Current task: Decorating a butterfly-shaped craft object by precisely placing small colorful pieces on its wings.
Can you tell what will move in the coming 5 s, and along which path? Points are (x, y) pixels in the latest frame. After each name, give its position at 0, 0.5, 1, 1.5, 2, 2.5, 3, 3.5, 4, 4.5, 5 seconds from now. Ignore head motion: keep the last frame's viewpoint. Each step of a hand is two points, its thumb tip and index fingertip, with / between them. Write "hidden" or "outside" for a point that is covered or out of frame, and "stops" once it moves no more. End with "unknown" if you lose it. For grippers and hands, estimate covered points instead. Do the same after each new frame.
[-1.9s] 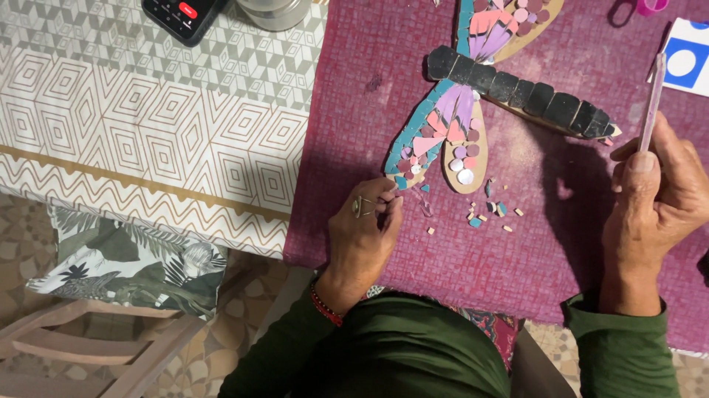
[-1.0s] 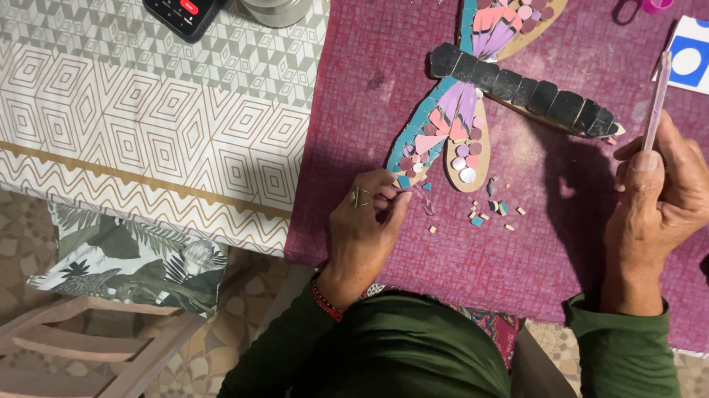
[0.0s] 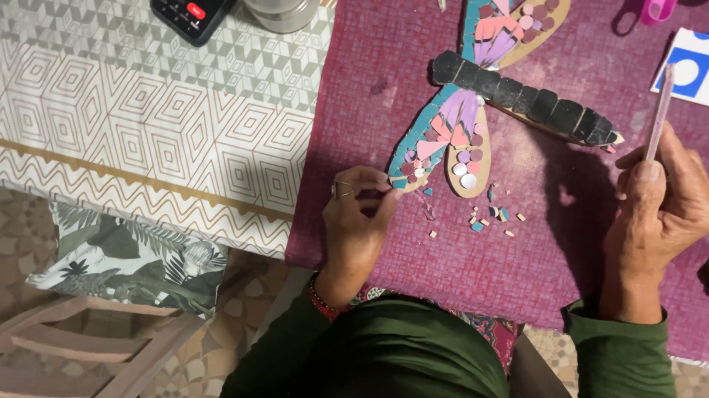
small teal mosaic tile: (400, 184) (398, 182) (395, 185) (397, 184) (399, 185) (402, 188) (404, 188) (407, 190) (414, 188) stops
left hand: (399, 191)/(379, 180) (400, 191)/(379, 176) (393, 198)/(375, 179) (393, 194)/(383, 183) (399, 197)/(379, 181) (397, 196)/(384, 188) (399, 196)/(389, 194) (399, 193)/(399, 188) (409, 195)/(411, 181) (503, 227)/(516, 228) (499, 224)/(497, 211)
right hand: (652, 166)/(661, 117) (655, 165)/(663, 124) (653, 167)/(661, 120) (653, 166)/(660, 121) (655, 165)/(662, 121) (655, 165)/(665, 123) (650, 166)/(660, 120) (654, 165)/(664, 119) (659, 161)/(665, 119) (662, 164)/(678, 123) (655, 163)/(668, 123)

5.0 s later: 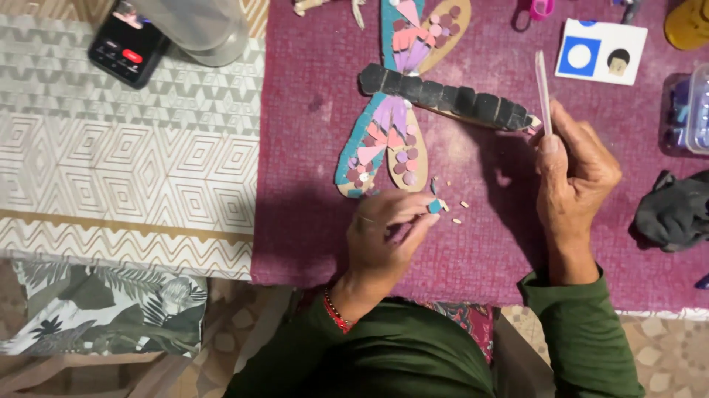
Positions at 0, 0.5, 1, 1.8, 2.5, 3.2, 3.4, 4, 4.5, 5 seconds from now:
pale pink nail file: (545, 105) (473, 159) (460, 167) (464, 156) (470, 148) (466, 152) (469, 151) (454, 157) (499, 133) (471, 150)
small teal mosaic tile: (434, 207) (409, 167) hidden hidden (433, 126) hidden hidden hidden (428, 118) hidden
left hand: (434, 212)/(428, 200) (411, 171)/(372, 148) (448, 168)/(402, 139) (460, 157)/(412, 134) (430, 133)/(377, 111) (471, 166)/(422, 134) (469, 164)/(420, 134) (428, 123)/(387, 101) (429, 121)/(424, 107) (463, 154)/(435, 120)
right hand: (549, 137)/(557, 102) (484, 177)/(479, 150) (474, 184)/(462, 162) (475, 178)/(470, 156) (482, 172)/(479, 145) (477, 175)/(471, 148) (480, 173)/(476, 147) (468, 180)/(462, 159) (509, 158)/(500, 125) (483, 174)/(478, 145)

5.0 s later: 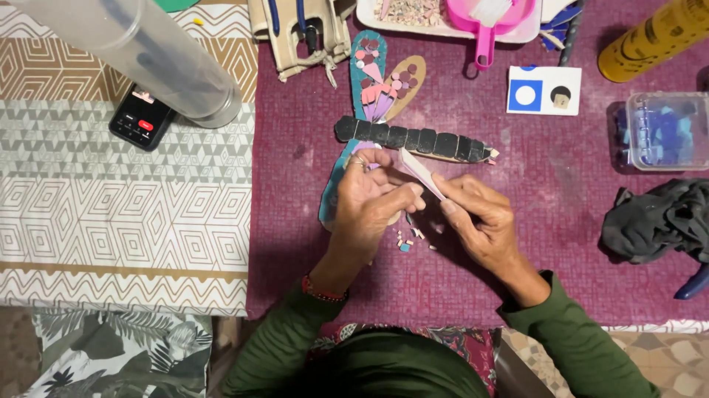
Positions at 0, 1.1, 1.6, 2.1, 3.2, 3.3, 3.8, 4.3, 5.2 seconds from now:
pale pink nail file: (430, 185) (424, 190) (426, 178) (430, 179) (432, 201) (441, 194) (435, 204) (436, 203) (436, 196)
left hand: (420, 189)/(395, 161) (390, 181)/(359, 159) (423, 191)/(391, 166) (401, 168)/(382, 152) (418, 194)/(394, 167) (413, 203)/(393, 168) (414, 216)/(396, 183) (416, 214)/(395, 181) (407, 214)/(391, 183)

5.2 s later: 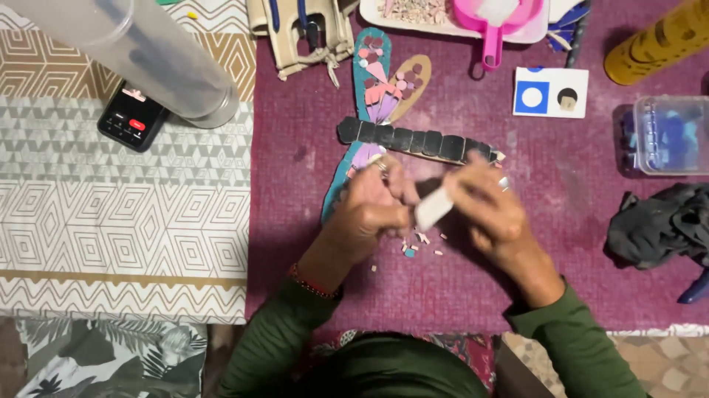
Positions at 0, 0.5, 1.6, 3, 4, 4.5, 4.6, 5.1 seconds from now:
pale pink nail file: (444, 200) (463, 162) (430, 189) (437, 196) (448, 183) (430, 194) stops
left hand: (415, 218)/(398, 186) (412, 179)/(418, 162) (431, 212)/(407, 162) (409, 194)/(371, 165) (411, 173)/(406, 162) (424, 205)/(398, 163) (417, 202)/(388, 160) (427, 208)/(400, 159)
right hand: (465, 215)/(444, 187) (468, 179)/(471, 147) (445, 207)/(431, 186) (449, 214)/(434, 192) (458, 206)/(450, 177) (448, 212)/(433, 192) stops

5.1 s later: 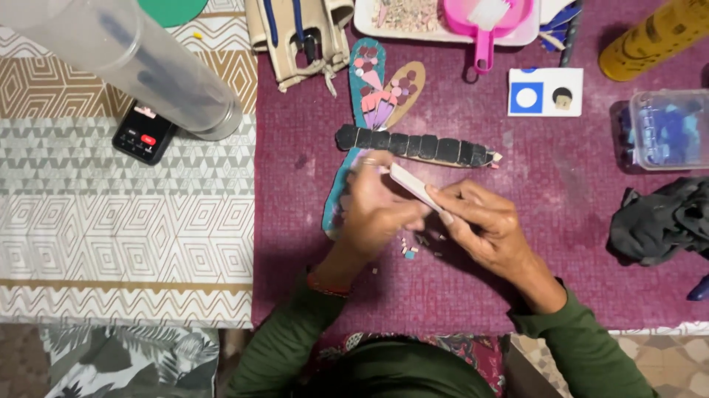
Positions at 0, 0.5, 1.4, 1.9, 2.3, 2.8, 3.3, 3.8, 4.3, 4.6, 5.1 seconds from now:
pale pink nail file: (427, 195) (426, 190) (448, 177) (470, 172) (445, 192) (442, 192) (458, 171) (449, 175) (449, 191) (450, 197) (453, 198)
small teal mosaic tile: hidden hidden (398, 163) (406, 177) (408, 181) (411, 185) (414, 190) (403, 176) (341, 211) (306, 231) (323, 237)
left hand: (425, 211)/(398, 164) (411, 196)/(378, 161) (389, 169)/(389, 152) (400, 176)/(399, 166) (416, 199)/(414, 190) (418, 207)/(415, 198) (408, 191)/(404, 188) (396, 175)/(396, 165) (287, 180)/(277, 180) (301, 226)/(302, 223) (317, 240)/(321, 231)
right hand: (445, 214)/(429, 194) (442, 209)/(427, 186) (459, 198)/(448, 170) (475, 185)/(471, 154) (454, 200)/(442, 177) (450, 199)/(439, 179) (472, 178)/(461, 159) (455, 195)/(455, 171) (450, 193)/(453, 179) (450, 185)/(455, 188) (351, 257)/(346, 254)

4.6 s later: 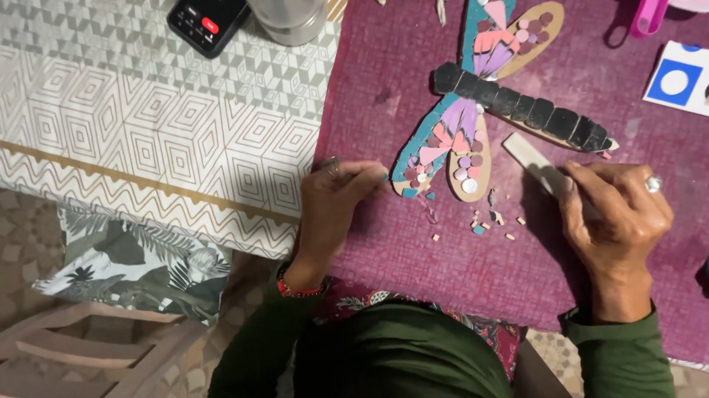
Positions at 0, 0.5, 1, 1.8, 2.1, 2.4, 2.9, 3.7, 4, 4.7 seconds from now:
small teal mosaic tile: (384, 178) (396, 190) (398, 190) (399, 192) (405, 190) stops
left hand: (381, 171)/(382, 168) (388, 191)/(393, 182) (390, 191)/(396, 178) (396, 197)/(396, 185) (400, 195)/(402, 184) (400, 196)/(405, 183) (388, 198)/(387, 191) (391, 198)/(389, 194) (391, 198)/(389, 198) (401, 195)/(392, 197)
right hand: (561, 166)/(568, 171) (426, 219)/(420, 215) (425, 203)/(413, 192) (424, 205)/(414, 195) (416, 212)/(412, 203) (417, 212)/(410, 206) (417, 216)/(414, 212) (421, 219)/(419, 212) (419, 213)/(415, 208) (417, 218)/(412, 212)

